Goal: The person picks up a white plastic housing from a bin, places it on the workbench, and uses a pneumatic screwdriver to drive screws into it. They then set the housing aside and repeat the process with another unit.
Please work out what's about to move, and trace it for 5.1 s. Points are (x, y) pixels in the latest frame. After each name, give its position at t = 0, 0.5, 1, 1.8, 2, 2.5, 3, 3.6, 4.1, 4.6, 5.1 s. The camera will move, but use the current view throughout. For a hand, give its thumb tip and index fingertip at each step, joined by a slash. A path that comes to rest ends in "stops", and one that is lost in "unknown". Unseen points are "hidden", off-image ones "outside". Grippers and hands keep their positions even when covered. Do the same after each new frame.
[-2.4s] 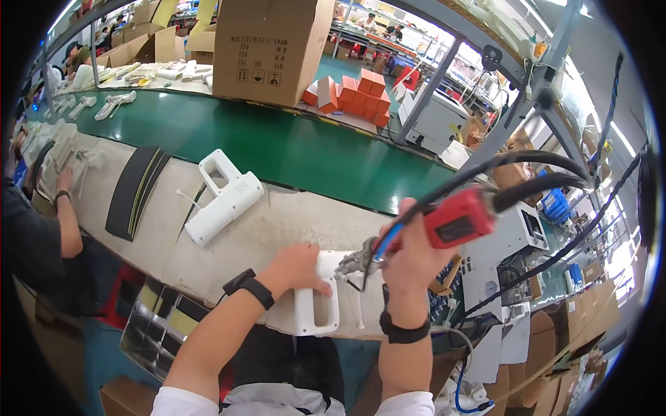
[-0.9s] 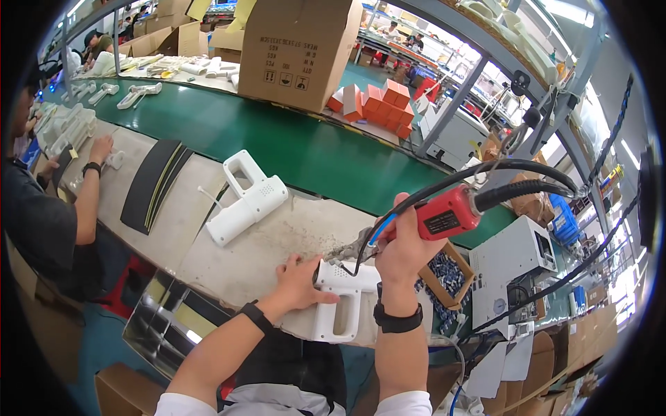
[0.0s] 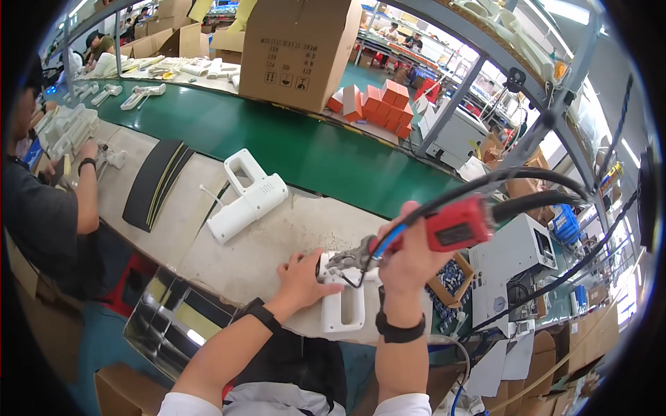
red pneumatic screwdriver: (441, 229) (388, 232) (437, 240) (479, 266) (466, 259) (479, 275) (409, 255) (476, 238) stops
white plastic housing: (347, 281) (341, 286) (344, 278) (348, 244) (350, 244) (348, 244) (346, 240) (297, 271) (359, 364) outside hidden
white plastic housing: (248, 200) (248, 200) (248, 200) (248, 200) (248, 200) (248, 200) (248, 200) (248, 200) (248, 200) (281, 236) (280, 252)
left hand: (341, 293)/(319, 253) (341, 305)/(317, 251) (340, 301)/(316, 250) (338, 271)/(318, 229) (339, 274)/(321, 230) (339, 273)/(320, 231) (341, 271)/(318, 232) (271, 293)/(255, 242) (203, 236)/(199, 204) (276, 278)/(263, 250) (299, 264)/(326, 232)
right hand: (410, 206)/(406, 209) (351, 220)/(363, 223) (400, 223)/(403, 225) (447, 246)/(452, 245) (434, 240)/(438, 244) (431, 252)/(439, 252) (360, 250)/(381, 237) (423, 313)/(463, 296) (400, 390)/(394, 375) outside outside/(398, 410)

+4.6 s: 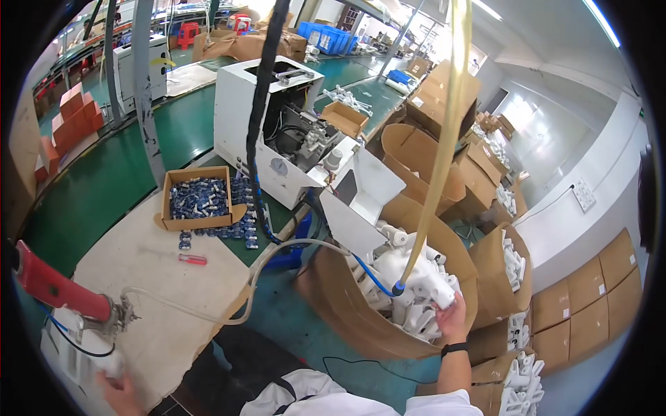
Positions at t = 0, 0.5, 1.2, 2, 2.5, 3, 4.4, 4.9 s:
red pneumatic screwdriver: (57, 288) (57, 288) (54, 232) (53, 249) (63, 263) (59, 265) (74, 277) (47, 248)
white plastic housing: (83, 348) (97, 358) (113, 358) (112, 361) (114, 358) (113, 359) (115, 359) (131, 341)
left hand: (123, 372)/(99, 365) (117, 341)/(94, 299) (153, 330)/(130, 318) (154, 328)/(131, 314) (153, 326)/(131, 311) (144, 322)/(127, 310) (141, 352)/(107, 320) (152, 342)/(120, 324)
right hand: (454, 293)/(438, 293) (328, 380)/(299, 366) (44, 244)/(51, 237) (51, 256)/(55, 249) (55, 269)/(58, 267) (53, 277)/(57, 275) (65, 288)/(68, 283) (38, 265)/(44, 265)

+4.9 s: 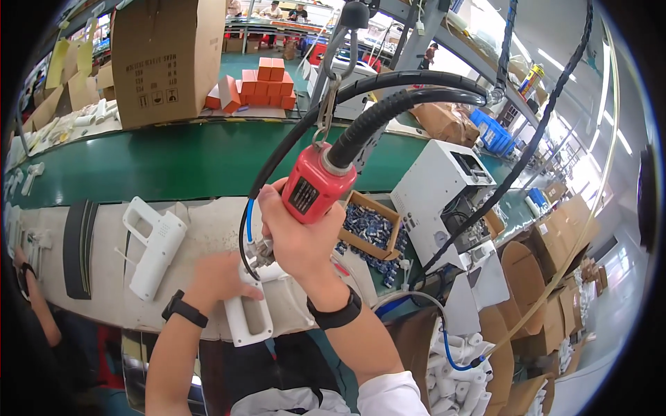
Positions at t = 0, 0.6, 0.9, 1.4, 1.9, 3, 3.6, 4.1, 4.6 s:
red pneumatic screwdriver: (309, 191) (315, 188) (305, 188) (288, 197) (334, 201) (334, 215) (273, 185) (301, 193) (296, 205)
white plastic housing: (248, 286) (255, 280) (255, 281) (255, 282) (257, 281) (263, 276) (270, 281) (274, 276) (268, 270)
left hand: (260, 298)/(236, 266) (266, 295)/(241, 267) (268, 296)/(242, 267) (269, 295)/(248, 258) (265, 287)/(245, 257) (255, 287)/(226, 256) (265, 298)/(238, 263) (270, 289)/(245, 257) (273, 294)/(235, 251)
right hand: (267, 188)/(269, 192) (275, 182)/(280, 178) (264, 184)/(266, 184) (251, 190)/(256, 193) (281, 192)/(288, 193) (295, 209)/(302, 203) (233, 185)/(238, 190) (272, 182)/(276, 179) (258, 201)/(264, 196)

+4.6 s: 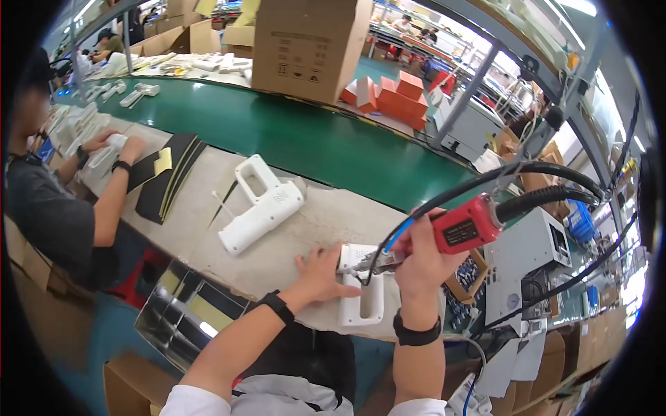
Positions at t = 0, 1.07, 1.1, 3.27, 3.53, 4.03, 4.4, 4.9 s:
red pneumatic screwdriver: (454, 229) (484, 238) (482, 238) (419, 247) (477, 243) (475, 220) stops
white plastic housing: (364, 272) (368, 271) (367, 271) (370, 242) (371, 247) (311, 308) (383, 360) outside
white plastic housing: hidden hidden hidden (231, 187) (231, 187) (231, 187) (231, 187) (239, 218)
left hand: (359, 296)/(340, 243) (359, 296)/(337, 244) (358, 296)/(337, 244) (362, 265)/(347, 225) (354, 265)/(342, 225) (265, 325)/(260, 271) (259, 252)/(270, 209) unknown
right hand: (424, 213)/(428, 210) (445, 217)/(448, 213) (443, 216)/(447, 212) (390, 238)/(399, 236) (444, 229)/(453, 222) (377, 330)/(392, 306) (433, 395)/(421, 369) outside

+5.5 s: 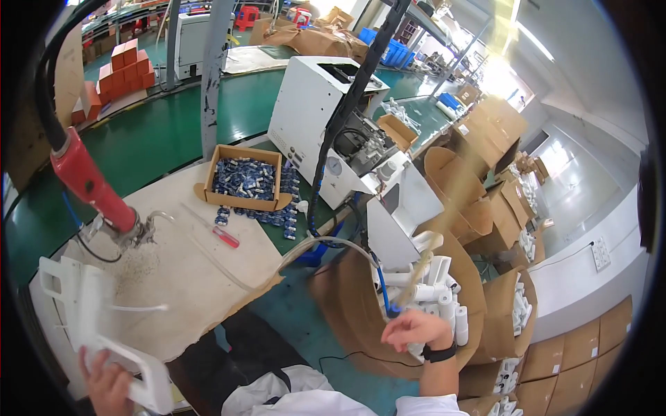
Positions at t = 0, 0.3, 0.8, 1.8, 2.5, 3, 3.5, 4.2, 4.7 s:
red pneumatic screwdriver: (92, 187) (92, 187) (122, 190) (135, 194) (137, 202) (131, 165) (106, 167) (113, 184) (129, 215)
white plastic housing: (109, 354) (147, 313) (143, 310) (145, 312) (141, 302) (158, 295) (173, 285) (172, 275) (167, 278)
left hand: (122, 377)/(123, 359) (139, 363)/(144, 356) (183, 297)/(158, 277) (187, 297)/(163, 282) (179, 283)/(156, 266) (161, 317)/(132, 287) (180, 304)/(146, 272) (176, 290)/(146, 262) (162, 289)/(132, 265)
right hand: (392, 341)/(387, 342) (357, 407)/(340, 398) (103, 208)/(114, 185) (118, 212)/(120, 206) (124, 220)/(123, 205) (111, 187)/(106, 177) (93, 191)/(94, 185) (101, 207)/(102, 201) (114, 229)/(116, 217)

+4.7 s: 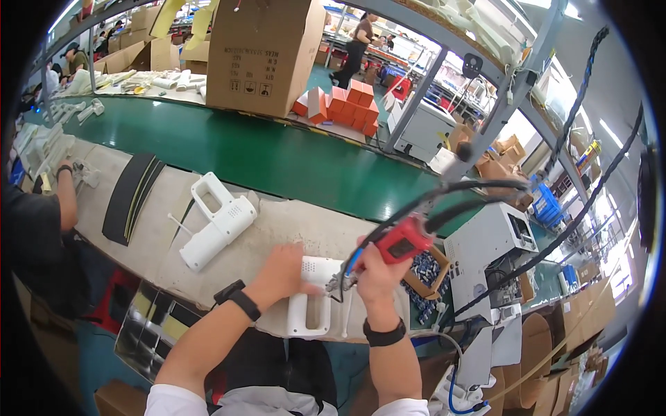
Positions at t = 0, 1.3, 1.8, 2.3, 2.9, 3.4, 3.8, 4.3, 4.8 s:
red pneumatic screwdriver: (395, 244) (420, 224) (360, 228) (411, 231) (401, 231) (420, 237) (427, 238) (442, 245) (447, 246)
white plastic housing: (317, 283) (326, 277) (323, 279) (326, 275) stops
left hand: (312, 287)/(302, 254) (320, 288)/(299, 252) (322, 301)/(300, 251) (322, 298)/(296, 250) (317, 298)/(299, 248) (305, 289)/(311, 278) (309, 291)/(314, 281) stops
right hand: (370, 240)/(374, 234) (378, 218)/(377, 210) (329, 227)/(335, 216) (375, 226)/(374, 222) (361, 234)/(360, 229) (384, 234)/(380, 229) (389, 235)/(385, 231) (401, 237)/(396, 231) (404, 237)/(401, 231)

